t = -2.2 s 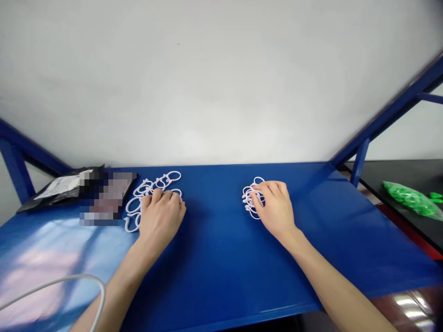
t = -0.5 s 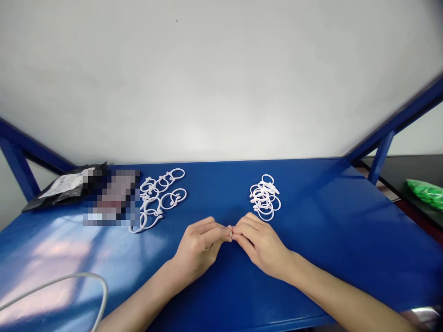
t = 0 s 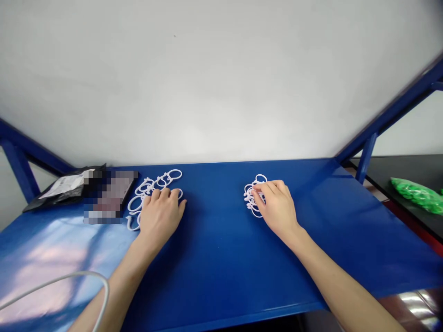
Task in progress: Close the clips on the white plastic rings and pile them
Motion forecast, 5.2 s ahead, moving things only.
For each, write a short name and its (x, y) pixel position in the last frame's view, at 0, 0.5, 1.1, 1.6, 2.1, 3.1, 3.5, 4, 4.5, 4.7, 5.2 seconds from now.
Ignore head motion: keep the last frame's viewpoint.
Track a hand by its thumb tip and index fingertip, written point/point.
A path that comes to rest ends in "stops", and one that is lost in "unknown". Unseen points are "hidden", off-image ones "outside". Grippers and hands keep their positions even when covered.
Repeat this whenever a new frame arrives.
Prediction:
white plastic ring: hidden hidden (213, 207) (222, 232) (221, 227) (229, 212) (227, 216) (224, 223) (226, 228) (224, 221) (251, 207)
white plastic ring: (176, 195) (186, 196) (210, 207) (215, 228) (214, 216) (190, 206) (190, 206) (190, 206) (190, 206) (190, 206) (203, 217)
left hand: (183, 199)/(177, 194) (185, 198)/(186, 192) (210, 206)/(214, 202) (212, 213)/(221, 208) (207, 213)/(210, 214) (217, 212)/(219, 210) (220, 212)/(219, 213) (224, 219)/(223, 221) (225, 228)/(225, 234) (217, 219)/(222, 220) (205, 210)/(203, 214)
right hand: (253, 190)/(253, 192) (233, 211)/(232, 214) (229, 221)/(224, 206) (224, 225)/(222, 225) (223, 230)/(219, 232) (231, 211)/(224, 212) (228, 217)/(220, 215) (228, 219)/(220, 220) (229, 228)/(223, 231) (227, 220)/(223, 221) (242, 204)/(240, 201)

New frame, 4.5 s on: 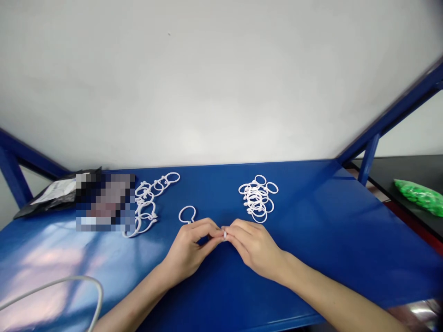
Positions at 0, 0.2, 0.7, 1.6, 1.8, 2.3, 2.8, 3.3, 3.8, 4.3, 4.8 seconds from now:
white plastic ring: (225, 235) (223, 227) (251, 213) hidden hidden hidden hidden hidden hidden hidden hidden
white plastic ring: (187, 214) (187, 214) (201, 224) (221, 232) (223, 232) (223, 235) (225, 239) (221, 232) (254, 201) hidden hidden
white plastic ring: hidden hidden hidden hidden hidden hidden hidden hidden hidden (198, 226) (216, 232)
white plastic ring: hidden hidden hidden hidden hidden hidden hidden hidden hidden (197, 234) (211, 247)
white plastic ring: (131, 229) (131, 229) (131, 229) (131, 229) (131, 229) (131, 229) (131, 229) (131, 229) (116, 240) (122, 241) (122, 241)
left hand: (223, 236)/(223, 242) (215, 226)/(220, 226) (203, 215)/(201, 219) (221, 228)/(224, 229) (220, 228)/(222, 231) (224, 232)/(224, 235) (223, 237)/(227, 239) (218, 229)/(223, 229) (155, 210)/(165, 195) (203, 216)/(203, 205) (218, 219)/(221, 220)
right hand: (228, 236)/(222, 239) (226, 227)/(221, 227) (241, 209)/(239, 206) (227, 229)/(222, 232) (226, 231)/(222, 230) (227, 234)/(222, 237) (232, 234)/(226, 240) (225, 230)/(222, 232) (250, 198)/(250, 192) (221, 240)/(214, 226) (220, 233)/(219, 229)

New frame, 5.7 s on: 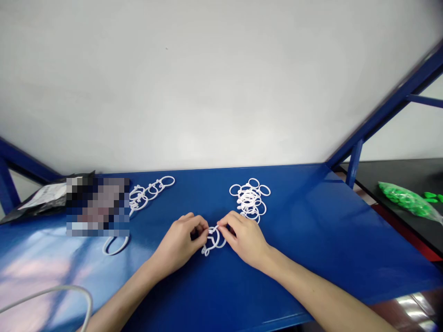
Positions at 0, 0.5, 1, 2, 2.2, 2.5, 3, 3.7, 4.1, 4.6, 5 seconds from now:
white plastic ring: (219, 237) (219, 230) (217, 231) (246, 205) (249, 202) hidden hidden hidden hidden hidden hidden
white plastic ring: (210, 240) (189, 218) (185, 216) (186, 217) (187, 218) (202, 228) (214, 228) (214, 230) (215, 232) (217, 235) (250, 200)
left hand: (206, 230)/(207, 234) (185, 211)/(186, 213) (213, 228)/(215, 229) (193, 214)/(193, 202) (190, 221)/(191, 210) (207, 234)/(208, 211) (210, 229)/(210, 232) (213, 230)/(213, 230) (215, 231)/(216, 235) (215, 236)/(220, 239) (162, 196)/(157, 196)
right hand: (220, 225)/(219, 227) (224, 223)/(224, 225) (220, 228)/(217, 226) (240, 202)/(239, 205) (247, 196)/(246, 198) (226, 223)/(222, 216) (219, 227)/(220, 230) (217, 231)/(215, 232) (218, 233)/(215, 238) (218, 235)/(214, 240) (248, 195)/(248, 195)

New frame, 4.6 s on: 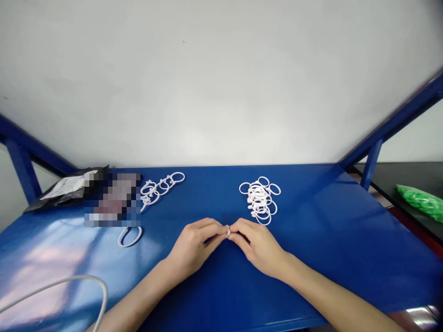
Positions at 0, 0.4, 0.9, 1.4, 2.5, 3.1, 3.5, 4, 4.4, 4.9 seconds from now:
white plastic ring: (228, 232) (262, 199) hidden hidden hidden hidden hidden hidden hidden hidden
white plastic ring: hidden hidden (194, 196) (229, 232) (229, 237) (259, 198) hidden hidden hidden hidden
white plastic ring: (177, 177) (177, 177) (177, 177) (177, 177) (177, 177) (187, 176) (224, 201) (234, 222) (236, 227) (233, 233)
left hand: (227, 233)/(231, 236) (172, 191)/(167, 191) (194, 204)/(191, 208) (223, 227)/(224, 226) (228, 239)/(231, 243) (193, 182)/(188, 176) (218, 205)/(217, 206) (221, 213)/(222, 206) (228, 219)/(224, 218) (232, 230)/(230, 234)
right hand: (229, 232)/(226, 237) (259, 194)/(258, 193) (239, 216)/(235, 207) (232, 223)/(227, 229) (232, 235)/(230, 244) (255, 195)/(252, 194) (242, 216)/(235, 203) (233, 225)/(233, 226) (238, 223)/(230, 220) (235, 228)/(232, 238)

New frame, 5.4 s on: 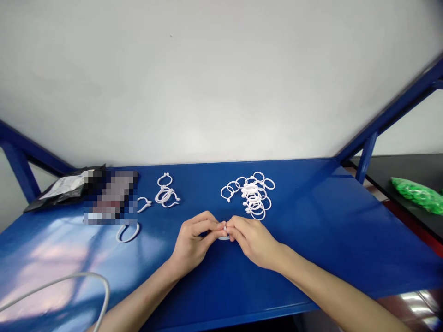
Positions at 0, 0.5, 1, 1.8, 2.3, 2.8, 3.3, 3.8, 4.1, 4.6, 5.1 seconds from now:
white plastic ring: (224, 231) (255, 194) hidden hidden hidden hidden hidden hidden hidden hidden hidden
white plastic ring: hidden hidden hidden (191, 211) (211, 217) (217, 217) (220, 213) (217, 230) (222, 222) stops
white plastic ring: hidden hidden hidden (177, 205) (203, 217) (184, 203) (179, 205) stops
left hand: (227, 230)/(228, 233) (184, 201)/(175, 192) (181, 203)/(181, 199) (176, 194)/(177, 195) (206, 206)/(203, 207) (185, 199)/(186, 195) (212, 206)/(215, 208) (217, 214)/(215, 213) (219, 215)/(217, 213) (222, 221)/(223, 224) (223, 224)/(225, 225)
right hand: (229, 228)/(230, 239) (249, 191)/(249, 191) (240, 202)/(237, 197) (230, 216)/(227, 210) (216, 230)/(214, 220) (225, 222)/(225, 226) (225, 213)/(227, 218) (221, 224)/(220, 216) (224, 218)/(223, 215) (225, 221)/(225, 226) (225, 225)/(225, 229)

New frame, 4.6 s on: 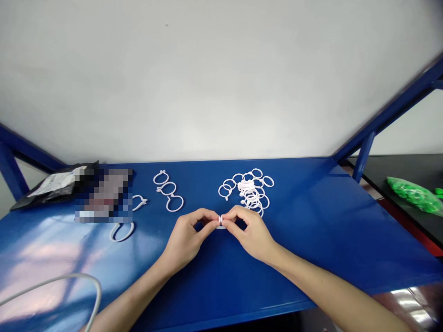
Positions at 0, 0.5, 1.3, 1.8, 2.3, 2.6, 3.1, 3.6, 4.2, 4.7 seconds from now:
white plastic ring: (221, 222) (222, 222) (241, 195) hidden hidden hidden hidden hidden hidden hidden
white plastic ring: (174, 203) (174, 203) (199, 209) (219, 225) (218, 226) (219, 230) (245, 189) hidden hidden hidden
white plastic ring: (167, 188) (167, 188) (167, 188) (167, 188) (167, 188) (167, 188) (168, 188) (187, 205) (221, 222) (219, 226)
left hand: (219, 220)/(220, 223) (220, 223)/(222, 223) (197, 203)/(190, 208) (218, 220)/(213, 222) (219, 225)/(219, 230) (221, 230)/(221, 236) (167, 190)/(164, 189) (184, 200)/(182, 196) (215, 218)/(217, 219) (218, 225)/(220, 228)
right hand: (222, 219)/(222, 225) (223, 223)/(222, 228) (235, 201)/(229, 200) (223, 220)/(219, 222) (221, 226)/(218, 230) (221, 232)/(217, 237) (241, 190)/(236, 188) (227, 212)/(223, 207) (223, 216)/(221, 216) (223, 224)/(219, 229)

